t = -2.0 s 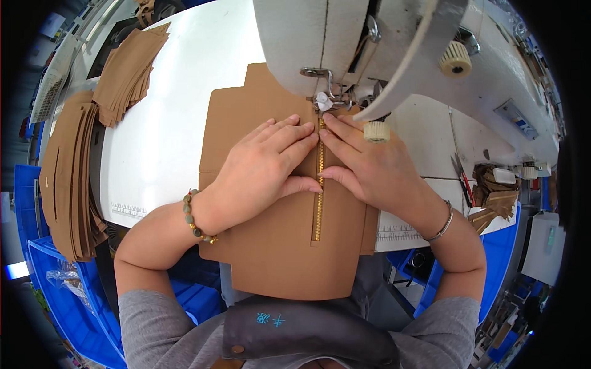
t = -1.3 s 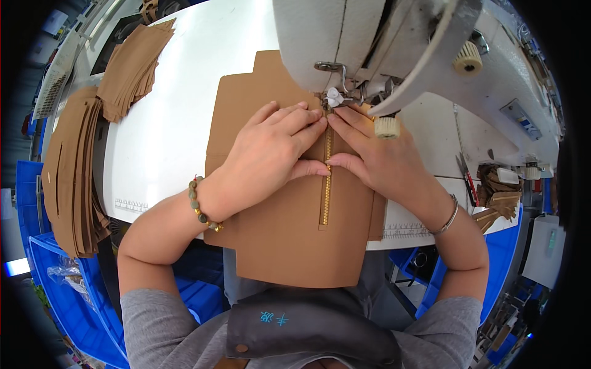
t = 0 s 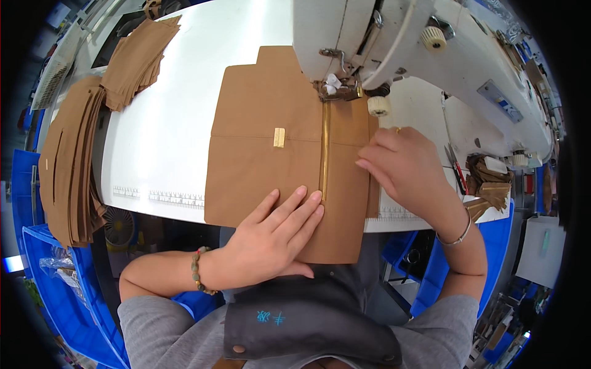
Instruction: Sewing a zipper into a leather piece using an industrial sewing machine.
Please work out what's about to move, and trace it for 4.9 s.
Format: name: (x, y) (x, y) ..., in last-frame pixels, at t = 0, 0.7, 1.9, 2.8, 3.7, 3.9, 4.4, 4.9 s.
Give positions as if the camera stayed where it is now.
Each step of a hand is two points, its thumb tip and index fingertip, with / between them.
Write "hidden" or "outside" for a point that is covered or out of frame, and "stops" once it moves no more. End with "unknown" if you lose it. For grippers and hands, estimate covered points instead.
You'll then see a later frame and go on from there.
brown leather panel with gold zipper: (295, 141) (298, 144) (297, 142) (298, 145) (299, 129) (300, 129) (307, 98) (306, 91)
left hand: (305, 260)/(316, 209) (285, 224)/(304, 192) (307, 245)/(325, 207) (326, 263)/(320, 213) (311, 212)/(319, 148) (310, 212)/(318, 148) (312, 176)/(318, 115) (316, 168)/(322, 107)
right hand: (362, 167)/(373, 163) (334, 227)/(330, 212) (322, 243)/(328, 217) (362, 218)/(368, 206) (333, 218)/(332, 174) (333, 211)/(333, 152) (332, 180)/(332, 125) (331, 171)/(331, 123)

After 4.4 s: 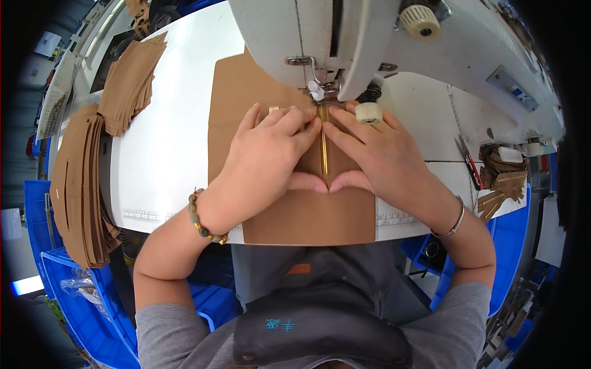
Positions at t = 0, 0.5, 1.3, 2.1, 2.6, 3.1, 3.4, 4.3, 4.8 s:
brown leather panel with gold zipper: (300, 103) (299, 95) (294, 106) (286, 94) (277, 84) (278, 79) (278, 75) (274, 73) (276, 71)
left hand: (314, 185)/(314, 120) (317, 177)/(317, 111) (318, 178)/(313, 137) (317, 173)/(315, 132) (320, 159)/(313, 115) (321, 165)/(317, 119) (321, 160)/(317, 114) (321, 154)/(316, 110) (321, 152)/(315, 110)
right hand: (336, 187)/(331, 129) (335, 178)/(330, 126) (336, 191)/(332, 152) (336, 176)/(329, 134) (334, 162)/(330, 123) (336, 156)/(334, 125) (335, 156)/(331, 122) stops

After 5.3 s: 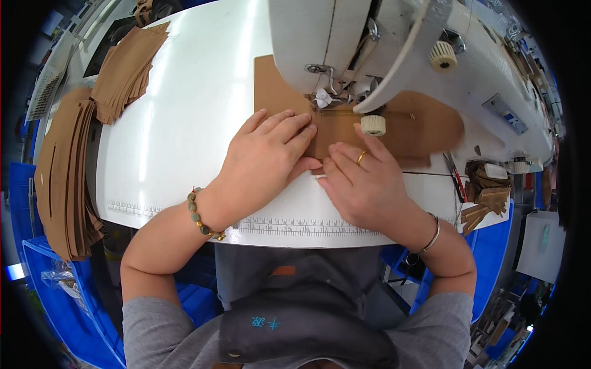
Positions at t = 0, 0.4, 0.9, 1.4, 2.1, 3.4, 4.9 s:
brown leather panel with gold zipper: (388, 115) (381, 115) (379, 118) (377, 119) (381, 112) (395, 108) (348, 111)
left hand: (313, 165)/(311, 126) (301, 161)/(310, 129) (289, 147)/(309, 127) (293, 149)/(308, 124) (334, 135)/(349, 112) (288, 141)/(314, 132) (305, 81)/(304, 67)
right hand: (327, 175)/(337, 159) (365, 180)/(376, 176) (544, 147)/(546, 148) (545, 156)/(547, 150) (500, 206)/(499, 198) (358, 160)/(350, 129) (348, 148)/(342, 135)

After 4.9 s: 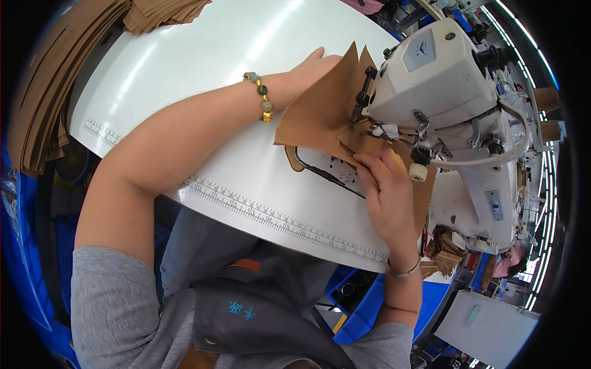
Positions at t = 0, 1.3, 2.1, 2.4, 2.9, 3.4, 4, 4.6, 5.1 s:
brown leather panel with gold zipper: (369, 143) (371, 143) (379, 144) (378, 145) (378, 142) (385, 144) (396, 149) (385, 142) (397, 156)
left hand: (342, 98)/(345, 85) (326, 165)/(340, 138) (336, 165)/(340, 142) (337, 164)/(340, 142) (336, 164)/(334, 146) (333, 166)/(339, 142) (315, 152)/(336, 130) (306, 146)/(328, 125) (318, 157)/(330, 136)
right hand: (361, 174)/(358, 161) (335, 218)/(368, 149) (510, 249)/(513, 249) (519, 243)/(516, 243) (514, 247)/(510, 243) (500, 251)/(500, 247) (344, 169)/(351, 163) (322, 171)/(338, 141) (325, 175)/(344, 151)

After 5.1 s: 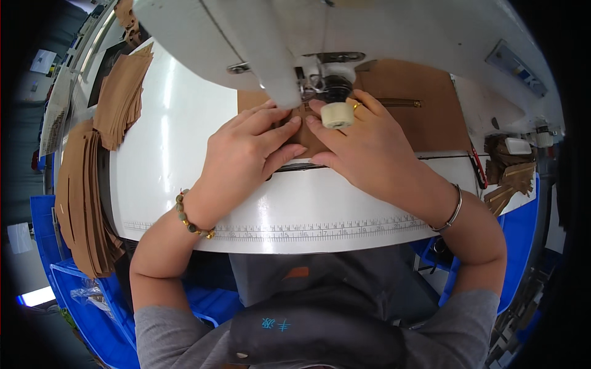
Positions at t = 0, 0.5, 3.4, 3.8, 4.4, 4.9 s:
brown leather panel with gold zipper: (379, 90) (381, 91) (373, 97) (370, 91) (356, 161) (339, 163)
left hand: (295, 150)/(292, 123) (302, 145)/(300, 115) (298, 137)/(293, 113) (301, 138)/(297, 115) (328, 194)/(327, 169) (295, 167)/(288, 119)

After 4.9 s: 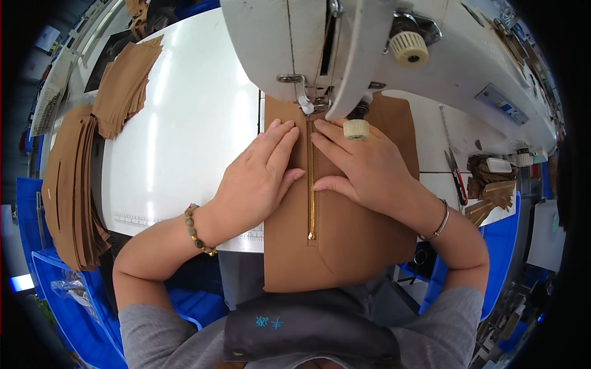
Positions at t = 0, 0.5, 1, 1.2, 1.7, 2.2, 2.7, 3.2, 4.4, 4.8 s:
brown leather panel with gold zipper: (337, 172) (336, 171) (335, 170) (334, 168) (333, 164) (342, 168) (341, 178) (341, 179) (361, 166) (362, 164)
left hand: (295, 172)/(294, 127) (302, 184)/(303, 134) (304, 184)/(306, 132) (305, 181)/(306, 130) (305, 176)/(304, 127) (308, 171)/(304, 125) (243, 176)/(238, 159) (293, 244)/(304, 232) (315, 245)/(311, 250) (318, 252)/(310, 252)
right hand: (317, 188)/(318, 138) (319, 190)/(318, 136) (319, 190)/(319, 139) (318, 187)/(318, 136) (320, 184)/(321, 127) (325, 251)/(328, 185) (344, 260)/(332, 241) (353, 251)/(336, 233) (430, 203)/(425, 203) (394, 198)/(389, 194)

